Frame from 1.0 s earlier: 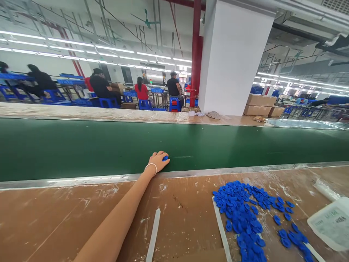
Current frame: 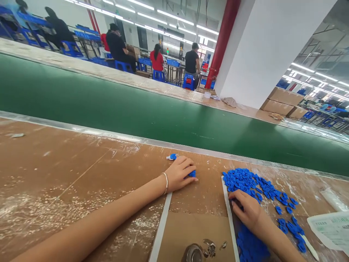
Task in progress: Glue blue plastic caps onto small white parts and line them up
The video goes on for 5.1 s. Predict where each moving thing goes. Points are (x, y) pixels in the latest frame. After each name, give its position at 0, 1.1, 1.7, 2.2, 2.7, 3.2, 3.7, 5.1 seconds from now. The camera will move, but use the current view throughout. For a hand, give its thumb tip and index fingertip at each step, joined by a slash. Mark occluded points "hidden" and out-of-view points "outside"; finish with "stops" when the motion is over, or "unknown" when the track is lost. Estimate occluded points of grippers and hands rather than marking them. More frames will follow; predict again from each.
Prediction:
blue and white plastic part: (192, 174) (199, 178) (200, 183) (219, 218) (215, 220) (165, 162) hidden (125, 200)
blue and white plastic part: hidden (178, 171) (178, 171) (178, 171) (178, 171) (178, 171) (182, 171) (199, 186)
blue plastic cap: hidden (219, 236) outside (230, 212) (219, 216) hidden hidden hidden
left hand: (197, 179)/(195, 172) (206, 180)/(204, 177) (206, 184)/(206, 177) (223, 223)/(220, 200) (221, 225)/(219, 200) (162, 165)/(162, 170) (180, 172)/(181, 171) (198, 190)/(198, 186)
right hand: (235, 202)/(228, 203) (225, 243)/(216, 224) outside/(197, 250) (237, 217)/(235, 203) (224, 238)/(217, 219) (232, 189)/(228, 188) (234, 195)/(234, 202) outside/(196, 256)

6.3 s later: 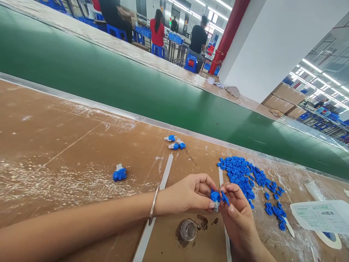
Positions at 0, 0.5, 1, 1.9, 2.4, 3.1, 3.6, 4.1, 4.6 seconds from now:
blue and white plastic part: (215, 199) (216, 209) (173, 181) (131, 153) stops
blue and white plastic part: (174, 146) (174, 146) (174, 146) (188, 152) (194, 151) (205, 159) (211, 167) (228, 193) (227, 193)
blue plastic cap: (225, 197) (218, 207) hidden hidden hidden hidden hidden hidden hidden
blue plastic cap: hidden hidden hidden hidden (218, 184) (200, 237) (230, 191) (231, 188) (226, 191)
left hand: (222, 210)/(216, 193) (222, 217)/(214, 201) (158, 165)/(160, 166) (189, 154)/(190, 146) (193, 153)/(194, 152) (203, 157)/(208, 160) (216, 174)/(213, 165) (228, 201)/(219, 183) (226, 198)/(207, 182)
right hand: (231, 206)/(226, 190) (224, 228)/(221, 212) (226, 167)/(221, 165) (226, 184)/(214, 177) (219, 186)/(215, 178) (204, 257)/(198, 221) (238, 198)/(230, 181) (234, 197)/(234, 184) (226, 210)/(228, 191)

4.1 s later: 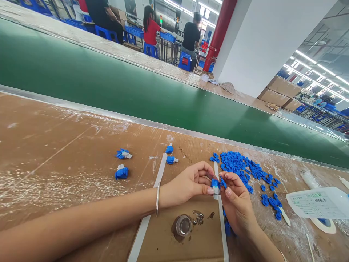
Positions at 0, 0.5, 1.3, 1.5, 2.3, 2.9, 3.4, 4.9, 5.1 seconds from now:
blue and white plastic part: (215, 186) (214, 187) hidden hidden (127, 162) stops
blue and white plastic part: (172, 160) (172, 160) (172, 160) (172, 160) (182, 160) (191, 161) (209, 189) hidden hidden
blue plastic cap: hidden hidden hidden hidden (220, 172) (181, 242) (225, 190) hidden hidden
left hand: (219, 195)/(212, 178) (217, 192)/(199, 178) unknown
right hand: (226, 191)/(227, 178) (219, 204)/(219, 186) (214, 161)/(207, 160) (215, 162)/(209, 162) (219, 175)/(213, 169) (186, 255)/(174, 230) (232, 200)/(228, 175) (218, 158)/(214, 157) (212, 157)/(212, 157)

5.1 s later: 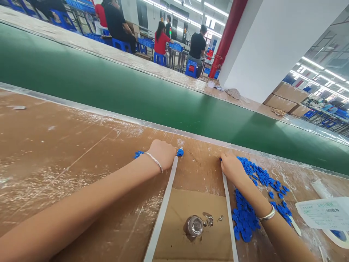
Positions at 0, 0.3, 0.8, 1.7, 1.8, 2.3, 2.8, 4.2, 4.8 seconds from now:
blue and white plastic part: (180, 152) (182, 154) (187, 157) (194, 166) (195, 166) (215, 193) (224, 198) hidden hidden
blue plastic cap: (221, 159) (214, 168) (213, 168) (196, 228) (194, 230) (234, 193) (231, 198) hidden hidden
white glue bottle with blue nozzle: (324, 214) (324, 214) (324, 214) (324, 214) (324, 214) (324, 214) (324, 214) hidden (242, 199)
left hand: (174, 161)/(173, 164) (173, 152)/(183, 150) (185, 158)/(186, 157) (194, 168)/(192, 166) (193, 168)/(193, 167) (224, 196)/(222, 183) (231, 201)/(229, 185) (163, 163)/(165, 160) (165, 179)/(172, 173)
right hand: (220, 161)/(219, 161) (217, 166)/(214, 166) (216, 172)/(210, 172) (203, 238)/(192, 223) (201, 239)/(190, 224) (242, 197)/(240, 181) (232, 206)/(232, 196) unknown

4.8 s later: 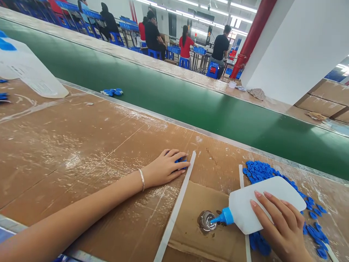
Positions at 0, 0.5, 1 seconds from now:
white glue bottle with blue nozzle: (262, 205) (271, 212) (273, 212)
right hand: (264, 216)/(249, 208) (270, 219)/(264, 213) (273, 220)/(270, 213)

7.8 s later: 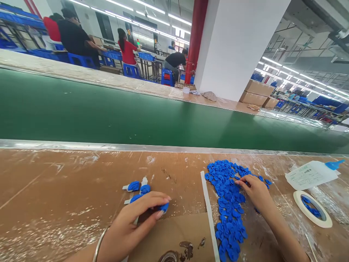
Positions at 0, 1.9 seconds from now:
blue and white plastic part: (162, 207) (166, 216)
left hand: (158, 211)/(168, 204) (167, 223)/(175, 207)

